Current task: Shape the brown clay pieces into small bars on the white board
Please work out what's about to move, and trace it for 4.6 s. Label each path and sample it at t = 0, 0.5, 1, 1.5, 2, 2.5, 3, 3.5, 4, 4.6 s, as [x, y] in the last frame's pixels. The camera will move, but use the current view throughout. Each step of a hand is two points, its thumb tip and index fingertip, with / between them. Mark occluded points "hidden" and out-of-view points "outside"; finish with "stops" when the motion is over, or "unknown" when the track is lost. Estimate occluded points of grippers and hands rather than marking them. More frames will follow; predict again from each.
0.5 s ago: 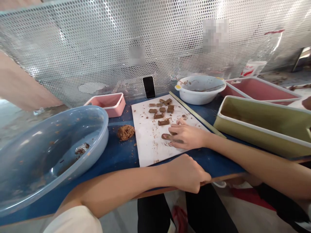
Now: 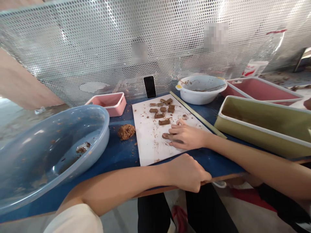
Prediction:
right hand: [169, 142]/[166, 138] [169, 142]/[166, 137] [168, 141]/[167, 138] [170, 137]/[173, 139] [170, 141]/[171, 139] [168, 136]/[174, 136] [167, 135]/[169, 136] [169, 132]/[165, 133] [167, 135]/[168, 132] [166, 133]/[170, 131]

